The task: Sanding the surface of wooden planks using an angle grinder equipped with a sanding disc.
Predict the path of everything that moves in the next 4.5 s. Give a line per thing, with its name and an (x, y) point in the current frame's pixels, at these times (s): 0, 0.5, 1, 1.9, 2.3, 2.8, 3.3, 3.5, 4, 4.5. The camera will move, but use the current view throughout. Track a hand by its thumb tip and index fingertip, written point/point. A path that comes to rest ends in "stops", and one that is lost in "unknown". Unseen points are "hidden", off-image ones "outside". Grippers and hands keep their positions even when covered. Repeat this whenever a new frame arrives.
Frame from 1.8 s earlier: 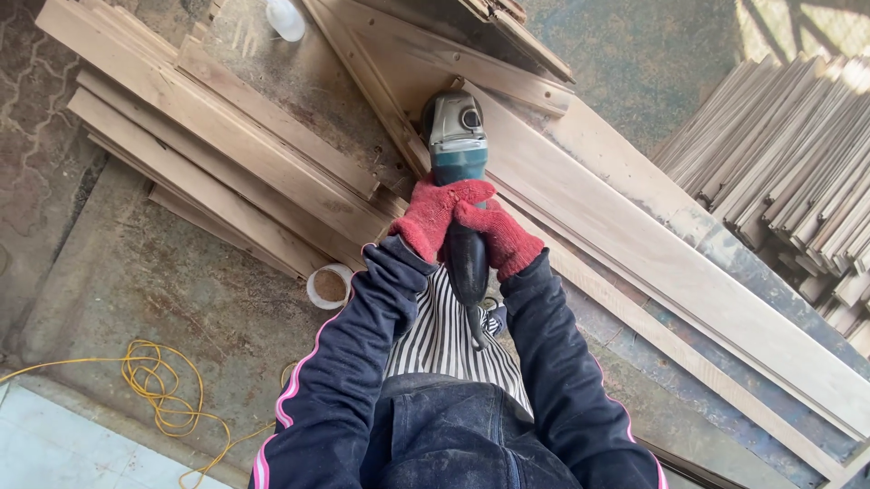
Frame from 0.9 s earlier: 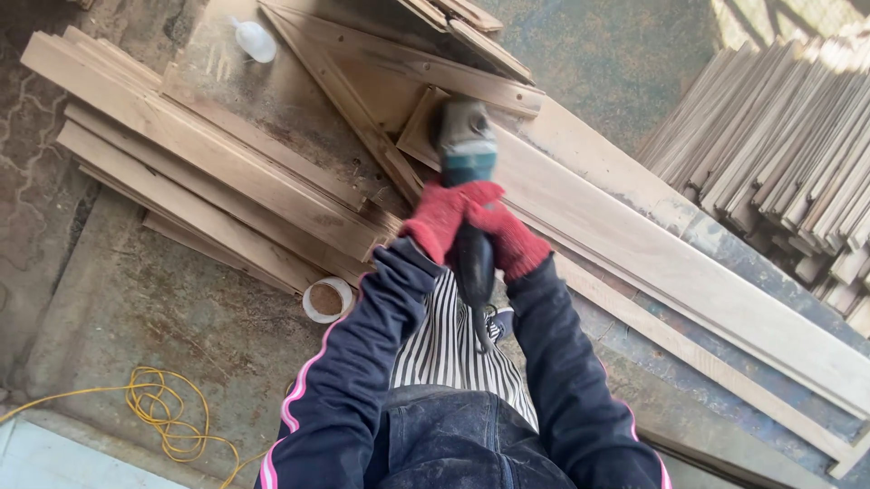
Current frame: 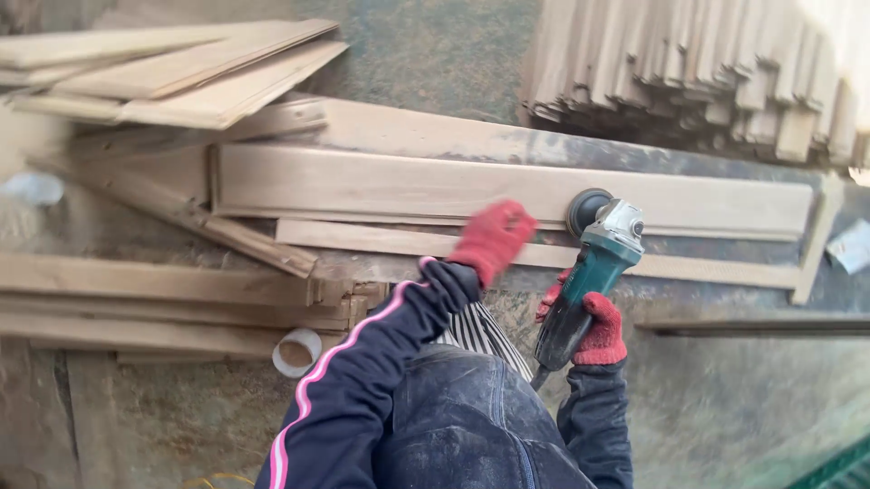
teal angle grinder with sanding disc: (593, 272) (732, 395) (630, 314) (518, 283) (576, 293) (549, 290) (490, 288) (476, 285) (555, 296) (463, 285)
long pale grooved wooden plank: (511, 194) (518, 215) (521, 238) stops
left hand: (537, 221)/(529, 215) (576, 196)/(567, 192) (616, 326)/(600, 279) (557, 299)/(535, 276) (610, 312)/(588, 286) (586, 308)/(567, 286) (521, 295)/(501, 278) (501, 293)/(478, 275) (589, 313)/(565, 286) (480, 288)/(464, 271)
right hand: (591, 302)/(563, 276) (709, 423)/(690, 377) (622, 347)/(601, 315) (517, 312)/(513, 289) (569, 317)/(560, 304) (542, 319)/(537, 300) (489, 320)/(482, 296) (481, 322)/(477, 297) (553, 317)/(547, 306) (467, 323)/(462, 298)

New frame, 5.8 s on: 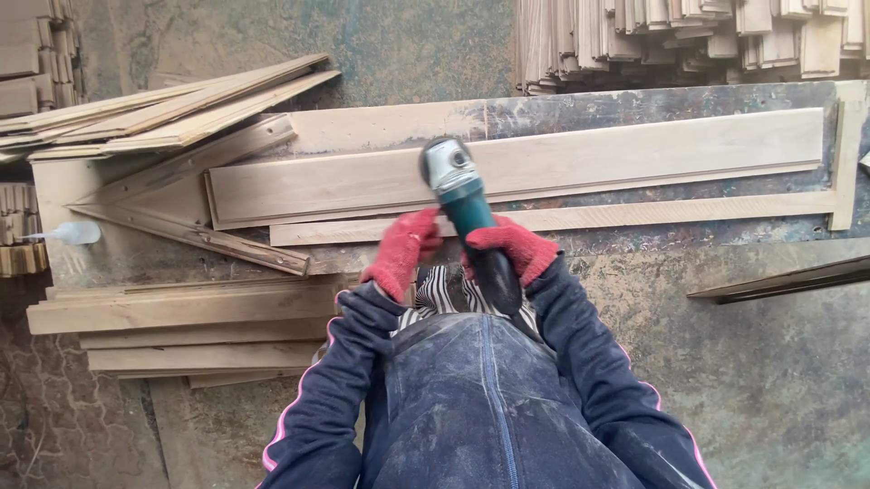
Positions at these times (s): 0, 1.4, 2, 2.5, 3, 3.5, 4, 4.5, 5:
teal angle grinder with sanding disc: (470, 217) (567, 192) (482, 214) (572, 213) (462, 234) (544, 225) (480, 238) (527, 219) (456, 238)
left hand: (432, 210)/(426, 213) (340, 158)/(332, 140) (343, 164)/(336, 143) (343, 165)/(336, 147) (341, 169)/(336, 149) (337, 169)/(330, 152) stops
right hand: (468, 244)/(466, 234) (548, 210)/(533, 198) (471, 245)/(471, 225) (553, 233)/(547, 219) (454, 271)/(453, 243) (521, 246)/(526, 226) (472, 271)/(473, 244) (506, 250)/(507, 228) (454, 276)/(450, 247)

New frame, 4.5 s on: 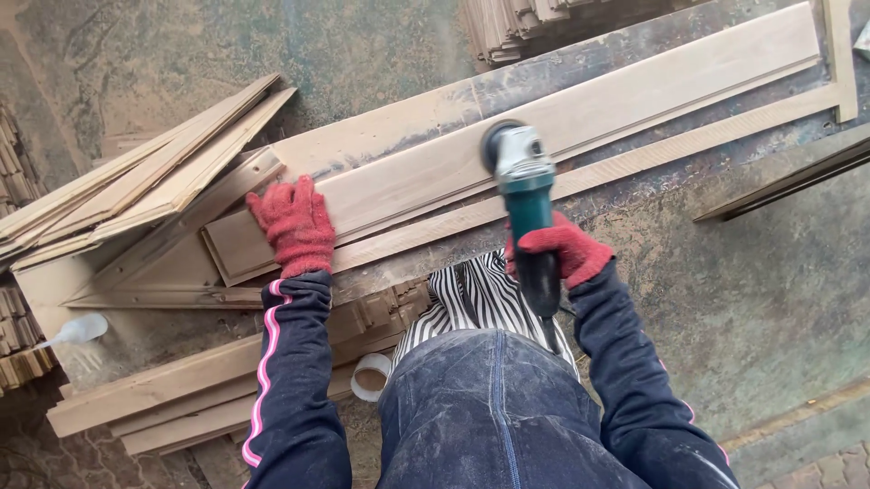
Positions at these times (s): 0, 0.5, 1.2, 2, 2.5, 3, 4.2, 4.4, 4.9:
teal angle grinder with sanding disc: (527, 211) (460, 243) (642, 191) (411, 234) (316, 258) (402, 231) (405, 257) (487, 243) (494, 221)
long pale grooved wooden plank: (503, 147) (510, 145) (481, 150) (383, 182) (414, 176) (438, 172) (436, 173) (423, 165) (455, 145)
left hand: (321, 191)/(310, 174) (321, 191)/(309, 175) (309, 194)/(267, 170) (267, 258)/(271, 270) (220, 268)/(190, 255) (229, 263)/(196, 253) (237, 253)/(194, 250) (233, 252)/(191, 251) (269, 216)/(236, 199)
right hand: (513, 246)/(509, 222) (466, 283)/(455, 253) (631, 228)/(613, 199) (411, 273)/(402, 248) (318, 300)/(315, 274) (401, 270)/(396, 244) (405, 299)/(398, 275) (479, 272)/(464, 251) (488, 263)/(470, 226)

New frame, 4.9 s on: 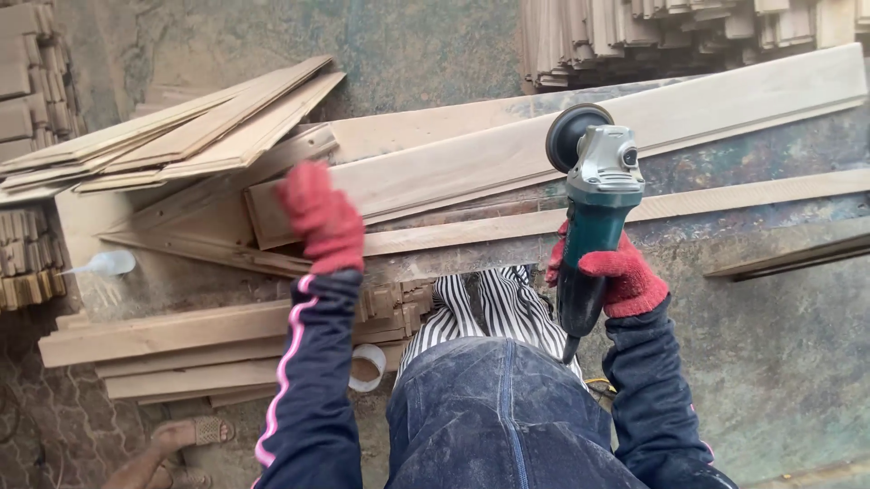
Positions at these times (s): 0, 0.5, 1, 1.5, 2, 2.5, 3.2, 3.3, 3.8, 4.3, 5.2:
teal angle grinder with sanding disc: (593, 227) (604, 223) (526, 229) (671, 214) (514, 219) (600, 205) (636, 208) (649, 216) (499, 239) (731, 252) (713, 242)
long pale grooved wooden plank: (548, 147) (552, 169) (563, 158) (562, 166) (577, 155) (570, 161) (571, 158) (564, 163) (561, 158) (543, 177) (731, 145)
left hand: (347, 190)/(320, 168) (425, 169)/(417, 150) (423, 167)/(418, 148) (421, 168)/(415, 150) (402, 158)/(388, 127) (407, 158)/(399, 135) (404, 159)/(400, 140) (404, 158)/(400, 141) (407, 159)/(404, 149) (414, 168)/(392, 149) (667, 197)/(666, 203)
right hand: (583, 267)/(561, 228) (597, 252)/(578, 227) (520, 265)/(516, 236) (655, 237)/(632, 218) (509, 258)/(505, 232) (571, 232)/(571, 214) (612, 231)/(600, 211) (633, 237)/(611, 219) (501, 281)/(492, 250) (716, 273)/(696, 248) (778, 306)/(763, 271)

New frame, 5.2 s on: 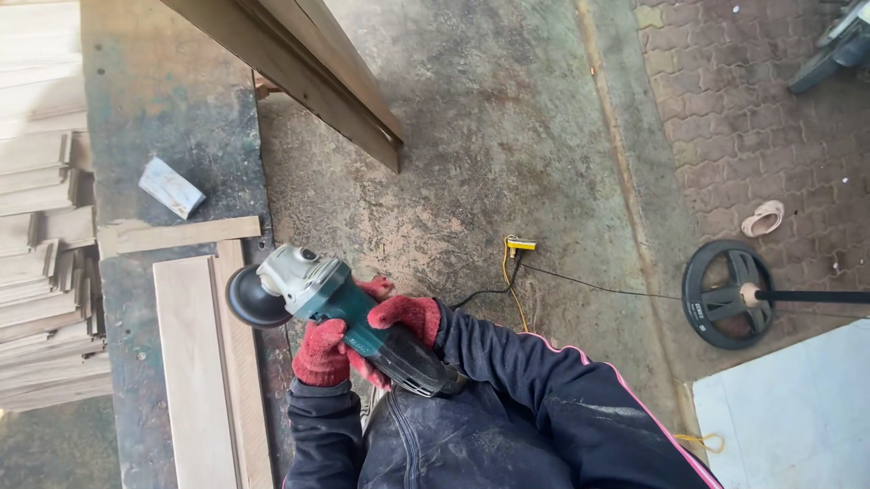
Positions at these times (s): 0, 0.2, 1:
teal angle grinder with sanding disc: (345, 310) (335, 299) (265, 275)
left hand: (322, 304)/(327, 305) (327, 305)/(339, 268) (303, 270)/(284, 254)
right hand: (379, 325)/(342, 346) (358, 353)/(341, 289) (330, 330)/(314, 264)

